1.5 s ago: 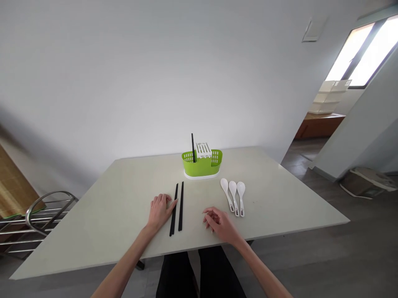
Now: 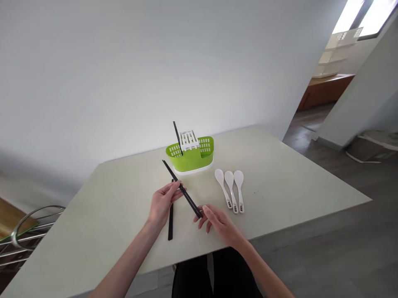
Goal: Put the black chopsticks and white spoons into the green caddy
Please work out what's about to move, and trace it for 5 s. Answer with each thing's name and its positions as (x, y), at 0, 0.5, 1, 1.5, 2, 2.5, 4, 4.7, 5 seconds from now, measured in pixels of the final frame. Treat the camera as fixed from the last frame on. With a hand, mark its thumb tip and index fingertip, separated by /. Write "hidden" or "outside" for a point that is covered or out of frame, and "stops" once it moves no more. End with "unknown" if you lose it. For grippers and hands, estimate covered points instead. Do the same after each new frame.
pair of black chopsticks: (182, 189) (189, 188) (184, 197) (135, 130) (172, 137) (174, 139) stops
pair of black chopsticks: (171, 215) (171, 215) (171, 215) (171, 215) (171, 215) (171, 215) (145, 212) (190, 212) (204, 218)
left hand: (179, 182)/(182, 184) (187, 187)/(189, 189) (181, 194)/(183, 197) (143, 132)/(141, 134) (176, 141)/(173, 142) (178, 142)/(174, 145) (137, 218)/(138, 220) (189, 219)/(189, 221) (206, 226)/(207, 231)
right hand: (204, 207)/(195, 214) (206, 205)/(197, 207) (201, 211)/(194, 205) (200, 214)/(197, 202) (201, 211)/(197, 202) (200, 211)/(197, 204) (201, 214)/(199, 211) stops

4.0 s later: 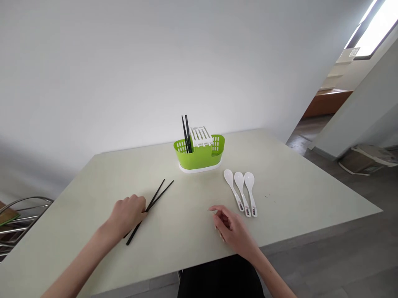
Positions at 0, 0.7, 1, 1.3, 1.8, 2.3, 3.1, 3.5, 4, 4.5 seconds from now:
pair of black chopsticks: (148, 209) (201, 212) (218, 219) (216, 222) (216, 219) (217, 218) (174, 126) (179, 134) stops
left hand: (138, 216)/(139, 218) (202, 219)/(200, 222) (222, 229)/(221, 234) (219, 233)/(216, 238) (218, 205)/(218, 208) (224, 195)/(223, 202) (172, 115)/(172, 119) (181, 128)/(179, 131) (162, 139)/(164, 141) (158, 172)/(159, 181)
right hand: (213, 215)/(208, 212) (213, 215)/(207, 212) (221, 209)/(210, 211) (215, 210)/(212, 220) (216, 209)/(218, 221) (215, 209)/(217, 221) (206, 222)/(205, 226) (207, 222)/(205, 226) (206, 220)/(205, 224) (218, 210)/(217, 215)

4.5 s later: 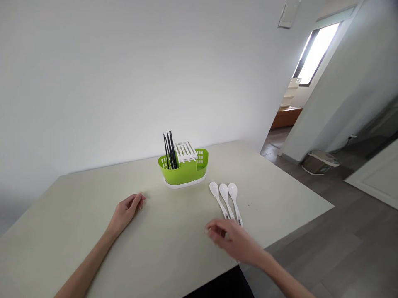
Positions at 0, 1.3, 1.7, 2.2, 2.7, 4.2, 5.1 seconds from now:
white plastic spoon: (235, 203) (237, 202) (238, 203) (243, 208) (213, 216) (140, 150) (158, 162)
left hand: (143, 193)/(145, 203) (143, 198)/(144, 205) (142, 198)/(143, 206) (145, 200)/(146, 207) (201, 211)/(200, 208) (136, 148)/(133, 150) (157, 164)/(161, 161)
right hand: (208, 228)/(208, 234) (237, 205)/(237, 200) (239, 206)/(238, 200) (242, 208)/(244, 205) (213, 219)/(216, 216) (206, 227)/(203, 220) (207, 227)/(202, 225)

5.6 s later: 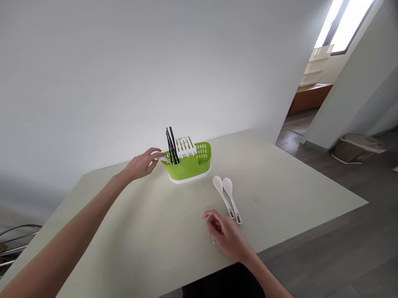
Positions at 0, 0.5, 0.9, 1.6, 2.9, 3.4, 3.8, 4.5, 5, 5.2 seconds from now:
white plastic spoon: (231, 199) (231, 199) (233, 200) (177, 156) hidden (162, 161) stops
white plastic spoon: (222, 195) (222, 195) (222, 195) (222, 195) (222, 195) (222, 195) (220, 199) (169, 156) (167, 167) (167, 166)
left hand: (156, 161)/(166, 154) (139, 181)/(137, 170) (127, 198)/(125, 190) (129, 198)/(133, 194) (130, 201)/(135, 198) (131, 200)/(136, 197) stops
right hand: (206, 221)/(203, 222) (218, 210)/(215, 210) (228, 190)/(233, 190) (176, 149)/(185, 151) (161, 168)/(164, 163) (201, 178)/(199, 176) (213, 194)/(219, 196) (166, 155)/(173, 157) (170, 167)/(171, 169) (169, 169)/(171, 171)

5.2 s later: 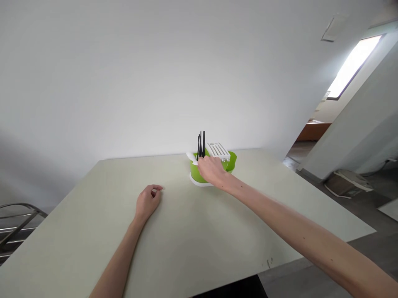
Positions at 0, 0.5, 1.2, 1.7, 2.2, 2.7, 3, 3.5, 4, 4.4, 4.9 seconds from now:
green utensil caddy: (214, 166) (214, 166) (214, 166) (214, 166) (214, 166) (213, 165) (213, 165) (229, 160) (239, 157) stops
left hand: (159, 192)/(161, 190) (159, 192)/(162, 190) (160, 191)/(162, 190) (159, 192)/(163, 190) (160, 193)/(163, 191) (160, 191)/(162, 190) (159, 191)/(161, 190) (156, 191)/(158, 191) (155, 191)/(158, 191) (160, 195)/(161, 194) (169, 248)/(168, 240)
right hand: (202, 166)/(202, 168) (197, 167)/(201, 168) (192, 161)/(198, 163) (191, 164)/(198, 162) (232, 160)/(230, 156) (234, 184)/(224, 170) (236, 182)/(226, 169) (248, 177)/(242, 164) (247, 183)/(251, 168) (235, 212)/(236, 197) (237, 223)/(236, 205)

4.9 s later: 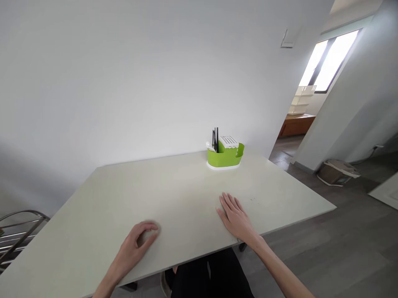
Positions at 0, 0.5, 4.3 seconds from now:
left hand: (156, 232)/(158, 228) (145, 226)/(146, 234) unknown

